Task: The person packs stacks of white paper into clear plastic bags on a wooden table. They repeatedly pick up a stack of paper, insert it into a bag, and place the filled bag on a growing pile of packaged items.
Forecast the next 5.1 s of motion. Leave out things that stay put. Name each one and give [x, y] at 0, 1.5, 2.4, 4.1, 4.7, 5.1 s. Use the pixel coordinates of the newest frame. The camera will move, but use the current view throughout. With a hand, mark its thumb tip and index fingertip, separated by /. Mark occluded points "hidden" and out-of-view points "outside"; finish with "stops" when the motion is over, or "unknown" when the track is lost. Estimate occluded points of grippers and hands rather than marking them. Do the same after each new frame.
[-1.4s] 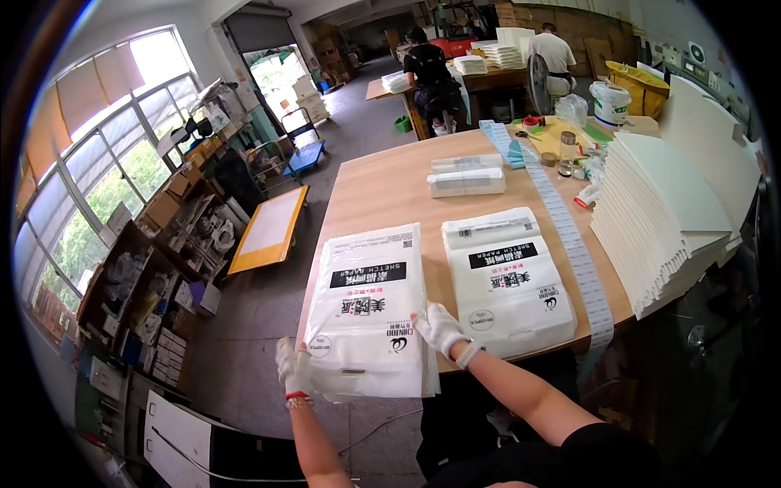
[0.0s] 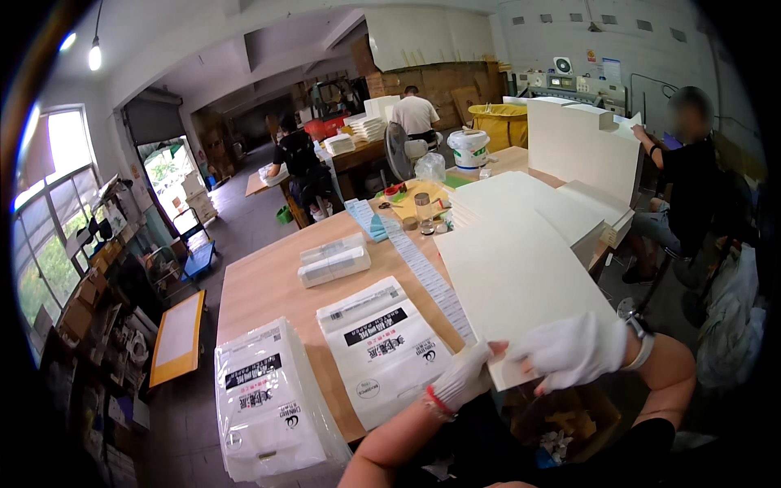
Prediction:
printed plastic bag: [386, 350] [369, 345] [415, 350] [418, 371] stops
stack of white paper: [525, 274] [457, 381] [425, 352] hidden hidden hidden
small white sticker label: hidden hidden hidden hidden [393, 335] [376, 335]
left hand: [499, 338]/[509, 329] [417, 327]/[415, 329] [445, 414]/[440, 409] [499, 355]/[490, 364] [439, 418]/[433, 411] [395, 468]/[392, 466]
right hand: [548, 349]/[532, 337] [457, 392]/[465, 383] [453, 396]/[449, 386] [530, 351]/[526, 350] [398, 330]/[397, 332] [378, 329]/[378, 331]

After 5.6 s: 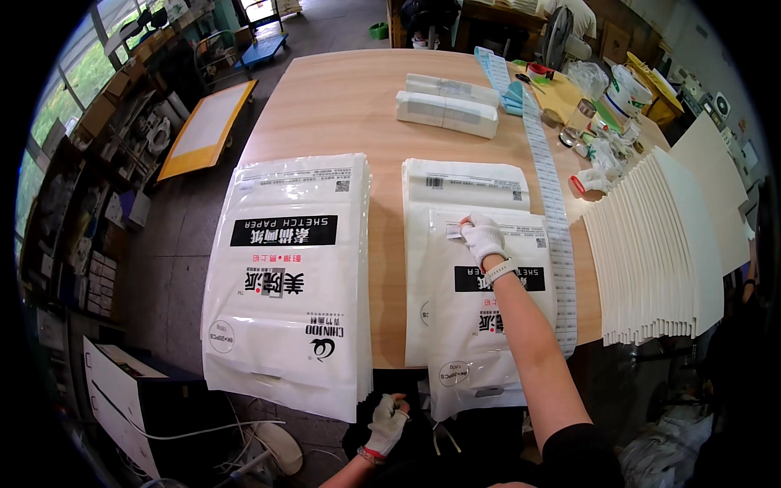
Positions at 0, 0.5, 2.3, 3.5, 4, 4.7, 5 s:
printed plastic bag: [466, 185] [466, 185] [466, 185] [466, 185] [470, 257] [535, 220] [546, 218]
stack of white paper: hidden hidden [719, 263] [647, 361] [565, 367] [529, 264] [540, 272]
left hand: [407, 404]/[404, 398] [413, 405]/[407, 396] [344, 392]/[343, 386] [554, 442]/[578, 417] [491, 309]/[479, 312] [494, 344]/[495, 325] [486, 349]/[489, 336]
right hand: [464, 224]/[462, 225] [463, 225]/[463, 227] [691, 321]/[704, 309] [568, 413]/[591, 391] [559, 424]/[569, 414] [531, 314]/[542, 296] [544, 322]/[555, 305]

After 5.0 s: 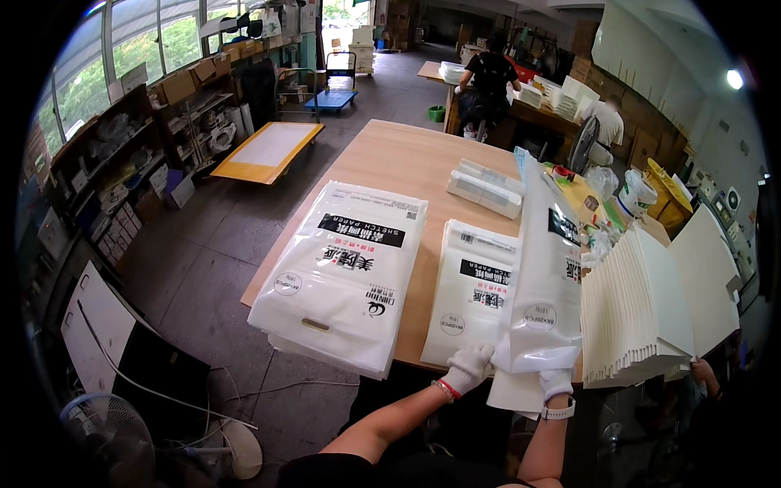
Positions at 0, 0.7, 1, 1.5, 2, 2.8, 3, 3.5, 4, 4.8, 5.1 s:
printed plastic bag: [544, 274] [494, 320] [499, 326] [484, 342] [485, 335] [485, 335] [485, 335] [485, 335] [485, 335] [493, 336] [409, 264]
stack of white paper: [535, 317] [494, 326] [506, 325] hidden hidden hidden hidden hidden hidden hidden hidden
small white sticker label: hidden hidden hidden hidden [556, 391] [524, 320] [483, 280] [467, 275] [467, 275] hidden hidden
left hand: [486, 362]/[490, 351] [454, 397]/[455, 404] [437, 386]/[438, 376] [420, 414]/[421, 407] [548, 388]/[547, 389] [510, 401]/[511, 388] [441, 401]/[439, 395] [409, 406]/[406, 404] [416, 406]/[410, 402] [466, 369]/[466, 366] [326, 318]/[326, 306]
right hand: [534, 356]/[544, 346] [485, 379]/[483, 370] [483, 376]/[494, 364] [548, 390]/[549, 392] [559, 396]/[561, 385] [534, 319]/[531, 320] [488, 282]/[486, 285] [474, 273]/[473, 274] [474, 272]/[474, 275] [520, 388]/[515, 387] [452, 329]/[449, 327]

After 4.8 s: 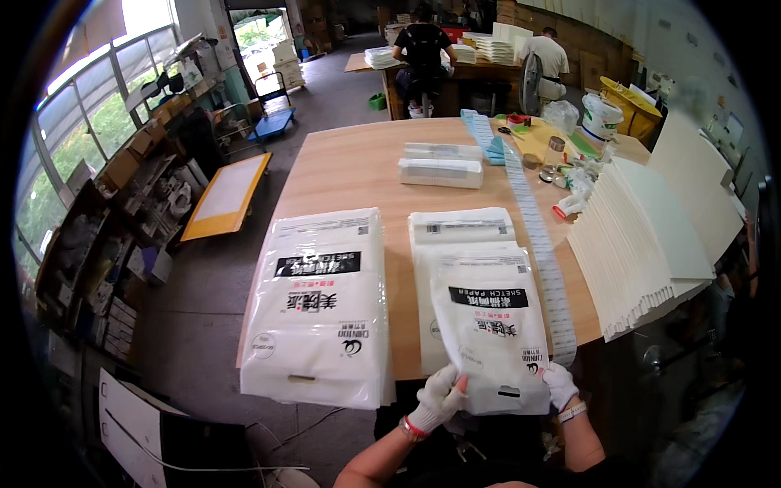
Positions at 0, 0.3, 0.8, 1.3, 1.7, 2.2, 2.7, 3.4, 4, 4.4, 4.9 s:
printed plastic bag: [489, 328] [368, 289] [315, 299] stops
printed plastic bag: [460, 229] [460, 229] [460, 229] [460, 229] [460, 229] [460, 229] [473, 284] [494, 243] [503, 309] [505, 308] [496, 318]
stack of white paper: hidden hidden [677, 225] [671, 216] [678, 273] [628, 319] [579, 349] [514, 320] [508, 331] [507, 317] [497, 319]
left hand: [466, 378]/[467, 373] [301, 376]/[299, 362] [257, 381]/[261, 379] [453, 403]/[452, 396] [628, 321]/[636, 320] [570, 411]/[582, 378] [485, 336]/[477, 335] [530, 332]/[531, 308] [490, 389]/[489, 382] [491, 388]/[491, 380] [489, 391]/[495, 393]
right hand: [537, 366]/[532, 366] [442, 336]/[440, 332] [445, 344]/[442, 344] [670, 265]/[672, 255] [654, 338]/[659, 335] [595, 386]/[599, 365] [580, 407]/[588, 395] [525, 348]/[532, 339] [526, 361]/[527, 349] [532, 338]/[533, 345] [495, 390]/[500, 382]

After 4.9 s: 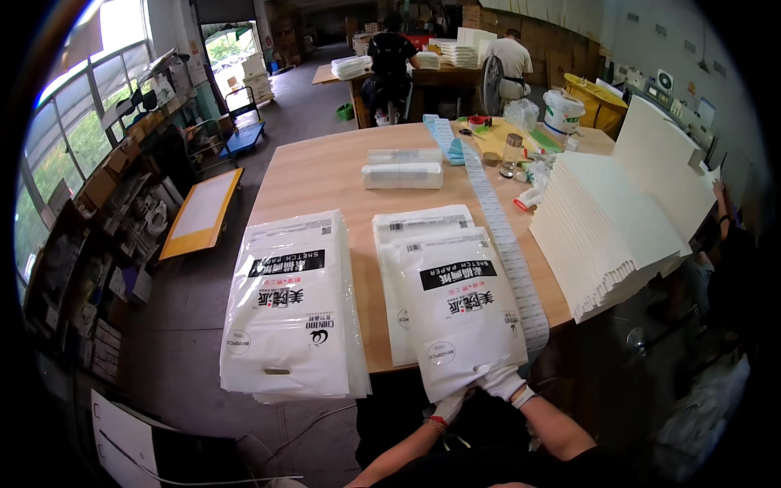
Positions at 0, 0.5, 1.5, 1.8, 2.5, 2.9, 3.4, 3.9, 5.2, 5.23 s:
printed plastic bag: [464, 307] [462, 297] [454, 318] [454, 318] [454, 318] [454, 318] [454, 318] [458, 323] [287, 297] [287, 297]
small white sticker label: hidden hidden hidden [552, 333] [416, 268] [414, 266] [415, 266] [418, 261] hidden hidden
left hand: [465, 379]/[472, 381] [433, 381]/[425, 374] [488, 378]/[486, 376] [534, 330]/[526, 337] [418, 405]/[416, 402] [406, 413]/[404, 409] [414, 410]/[410, 407] [426, 400]/[428, 400] [325, 412]/[328, 409] [341, 410]/[344, 407]
right hand: [469, 377]/[474, 370] [464, 345]/[472, 340] [550, 342]/[549, 334] [560, 337]/[556, 331] [423, 263]/[422, 266] [420, 260]/[420, 263] [419, 261]/[420, 263] [449, 262]/[455, 256] [618, 270]/[623, 254] [623, 272]/[628, 253]

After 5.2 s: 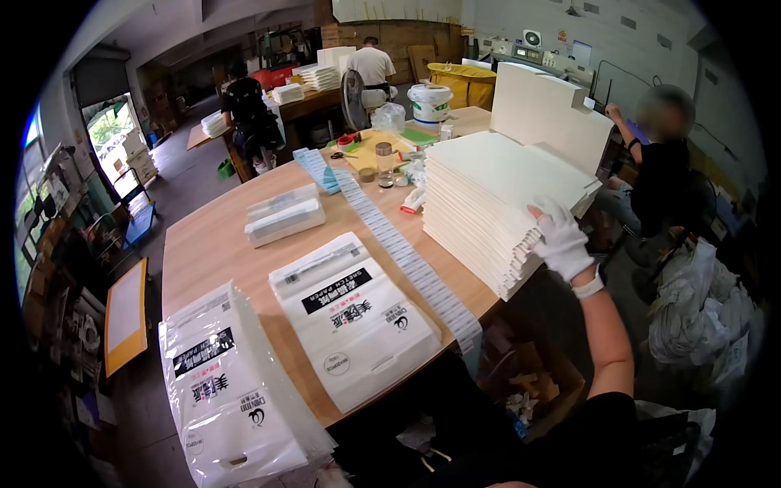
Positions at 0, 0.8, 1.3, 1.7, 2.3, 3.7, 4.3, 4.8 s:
printed plastic bag: [351, 316] [351, 316] [351, 316] [344, 315] [374, 280] [379, 322] [384, 350] [386, 346]
stack of white paper: [510, 170] [510, 282] [479, 291] [432, 379] [406, 316] [378, 322] hidden hidden
left hand: [322, 467]/[324, 463] [479, 342]/[476, 312] [410, 371]/[395, 361] [362, 319]/[365, 329] [395, 355]/[379, 335] [385, 407]/[377, 404] [388, 443]/[386, 440] [443, 360]/[445, 363]
right hand: [532, 243]/[532, 223] [567, 274]/[562, 270] [489, 345]/[491, 331] [481, 399]/[484, 385] [418, 337]/[418, 317] [406, 365]/[408, 353] [467, 359]/[471, 360] [485, 320]/[481, 319]

